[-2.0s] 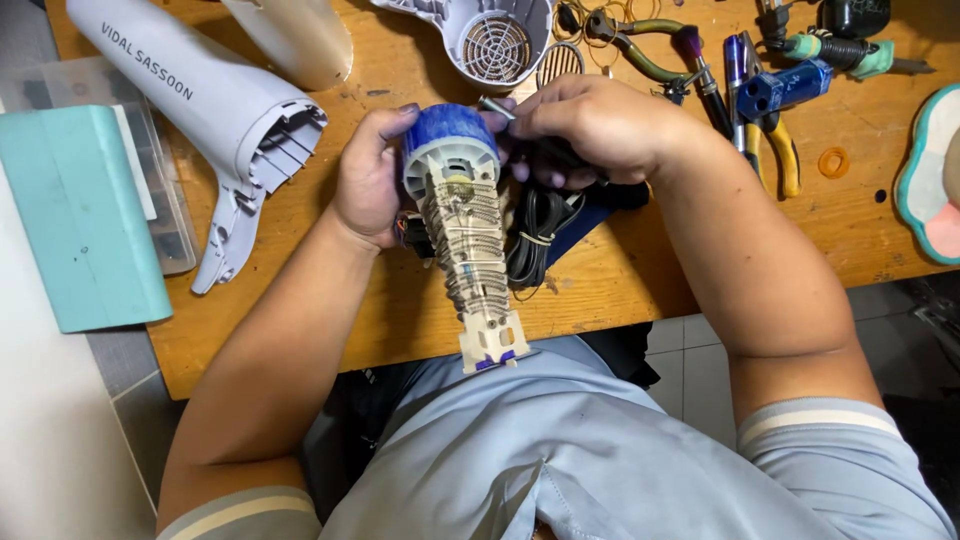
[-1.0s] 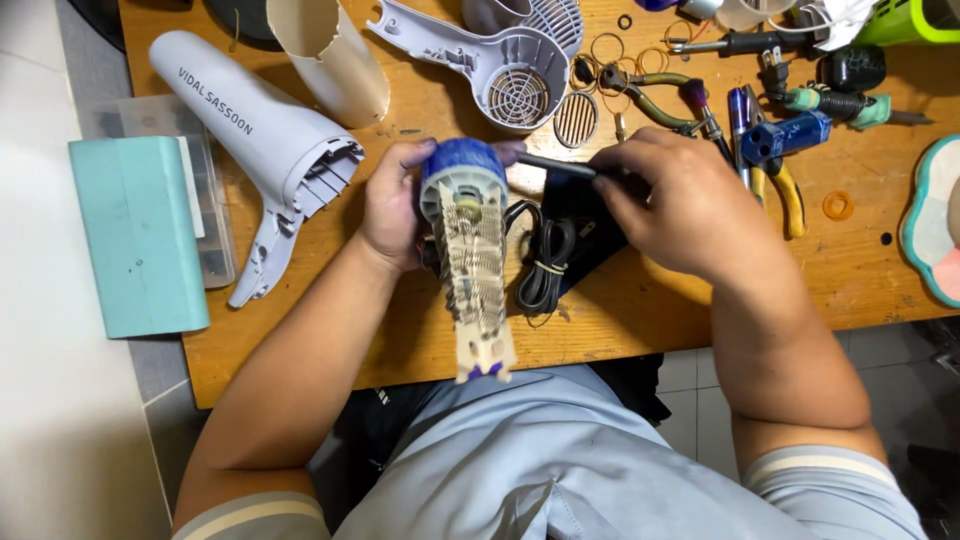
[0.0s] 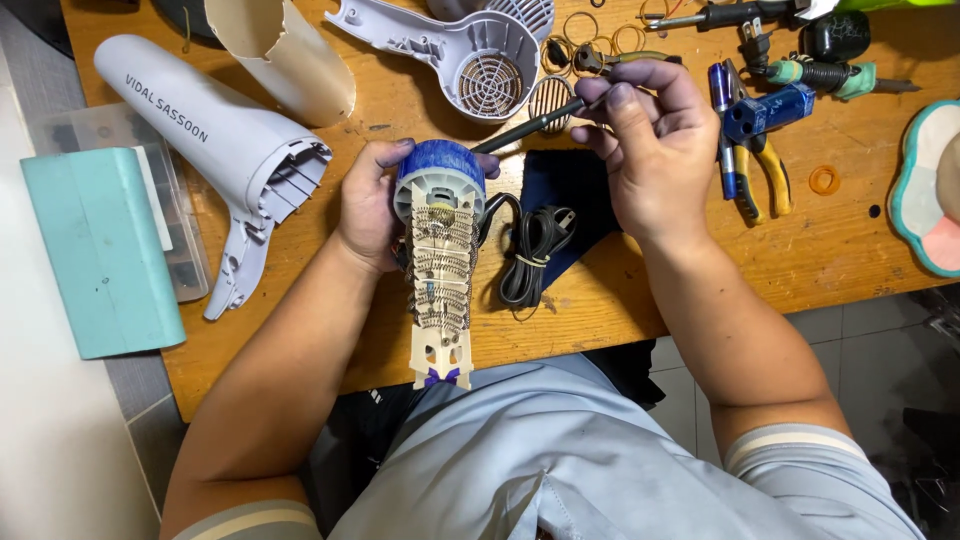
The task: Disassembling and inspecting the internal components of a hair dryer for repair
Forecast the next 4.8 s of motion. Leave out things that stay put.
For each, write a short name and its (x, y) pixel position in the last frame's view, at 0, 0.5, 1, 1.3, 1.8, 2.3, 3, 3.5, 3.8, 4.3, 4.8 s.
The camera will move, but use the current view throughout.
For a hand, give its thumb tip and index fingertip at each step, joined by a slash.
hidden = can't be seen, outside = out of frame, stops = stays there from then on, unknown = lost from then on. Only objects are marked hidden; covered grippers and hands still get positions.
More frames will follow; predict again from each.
hair dryer heating coil and blue fan assembly: (441, 255) (438, 260) (423, 271) (426, 285) (433, 281) (479, 245) (445, 184) (459, 153) (491, 115) (482, 116) (492, 150)
slim dark gray screwdriver: (533, 126) (537, 133) (548, 132) (536, 139) (525, 141) (667, 74) (564, 227) (517, 266) (554, 272) (668, 224) (719, 238)
bundled black power cord: (530, 258) (530, 258) (530, 258) (530, 258) (530, 258) (530, 258) (530, 258) (525, 294) (539, 281) (626, 240) (643, 250)
left hand: (408, 146)/(490, 164) (410, 147)/(492, 169) (404, 150)/(481, 169) (404, 162)/(478, 179) (414, 158)/(477, 172) (432, 145)/(486, 170) (397, 111)/(450, 134) (377, 108)/(417, 72) (370, 118)/(407, 83) (441, 240)/(440, 135) (468, 243)/(444, 139)
right hand: (618, 89)/(623, 75) (610, 104)/(616, 92) (609, 115)/(611, 92) (602, 127)/(606, 110) (564, 146)/(565, 103) (665, 48)/(659, 33) (513, 185)/(493, 176) (539, 240)/(539, 235) (526, 254)/(557, 239) (638, 188)/(672, 176) (678, 176)/(694, 143)

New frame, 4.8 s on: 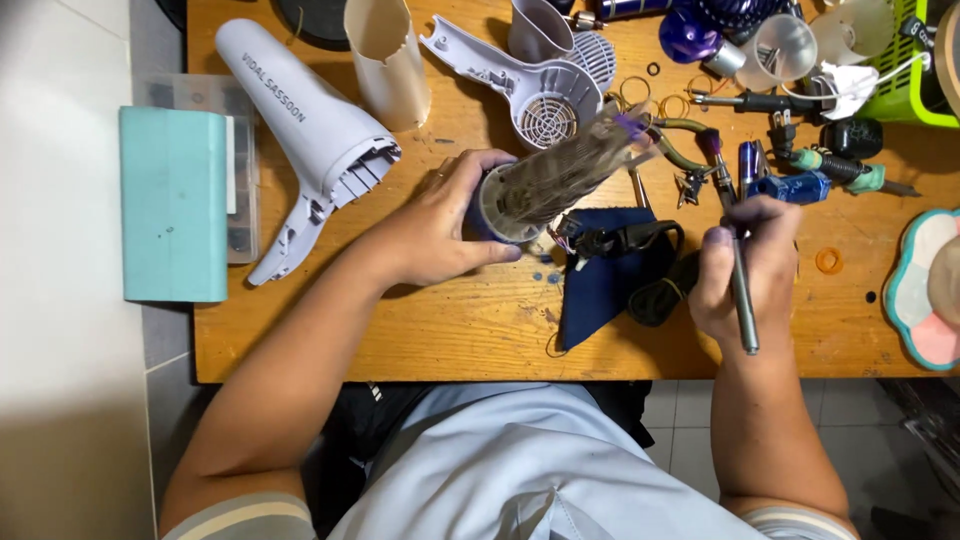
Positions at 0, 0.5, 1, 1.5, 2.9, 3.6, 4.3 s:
hair dryer heating coil and blue fan assembly: (552, 180) (520, 224) (527, 221) (535, 229) (544, 219) stops
slim dark gray screwdriver: (742, 293) (643, 304) (597, 281) (595, 279) (587, 257) (582, 254) (595, 248)
bundled black power cord: (663, 295) (695, 279) stops
left hand: (515, 258)/(509, 162) (500, 261)/(500, 175) (496, 262)/(499, 177) (497, 262)/(499, 174) (502, 277)/(497, 191) (502, 275)/(494, 195) (508, 272)/(499, 193)
right hand: (714, 232)/(730, 206) (595, 275)/(579, 260) (559, 264)/(568, 256) (545, 250)/(558, 263) (546, 251)/(579, 260) (544, 254)/(575, 254) (560, 249)/(579, 250)

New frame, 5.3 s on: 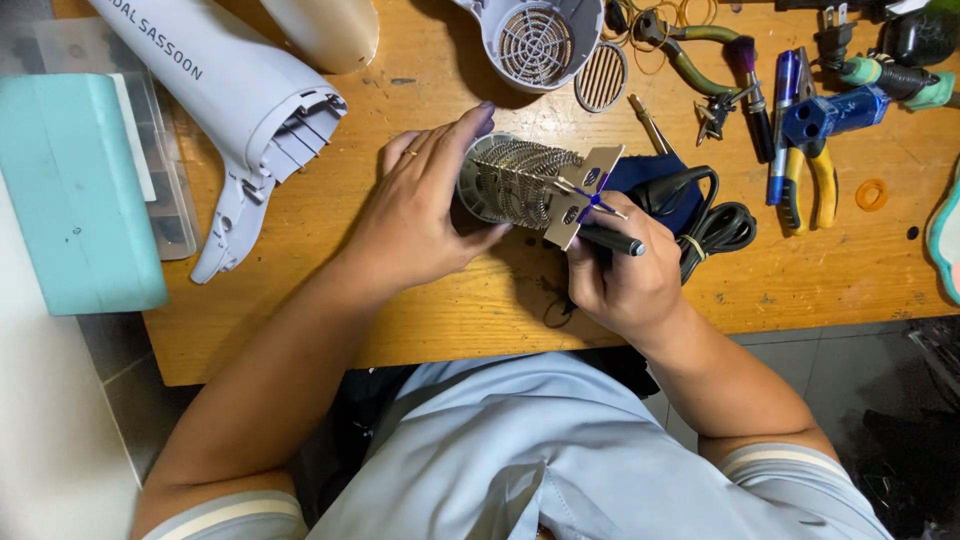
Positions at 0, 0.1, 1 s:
slim dark gray screwdriver: (606, 239) (606, 238) (643, 241)
left hand: (499, 231)/(484, 106) (505, 231)/(482, 104) (512, 235)/(489, 142)

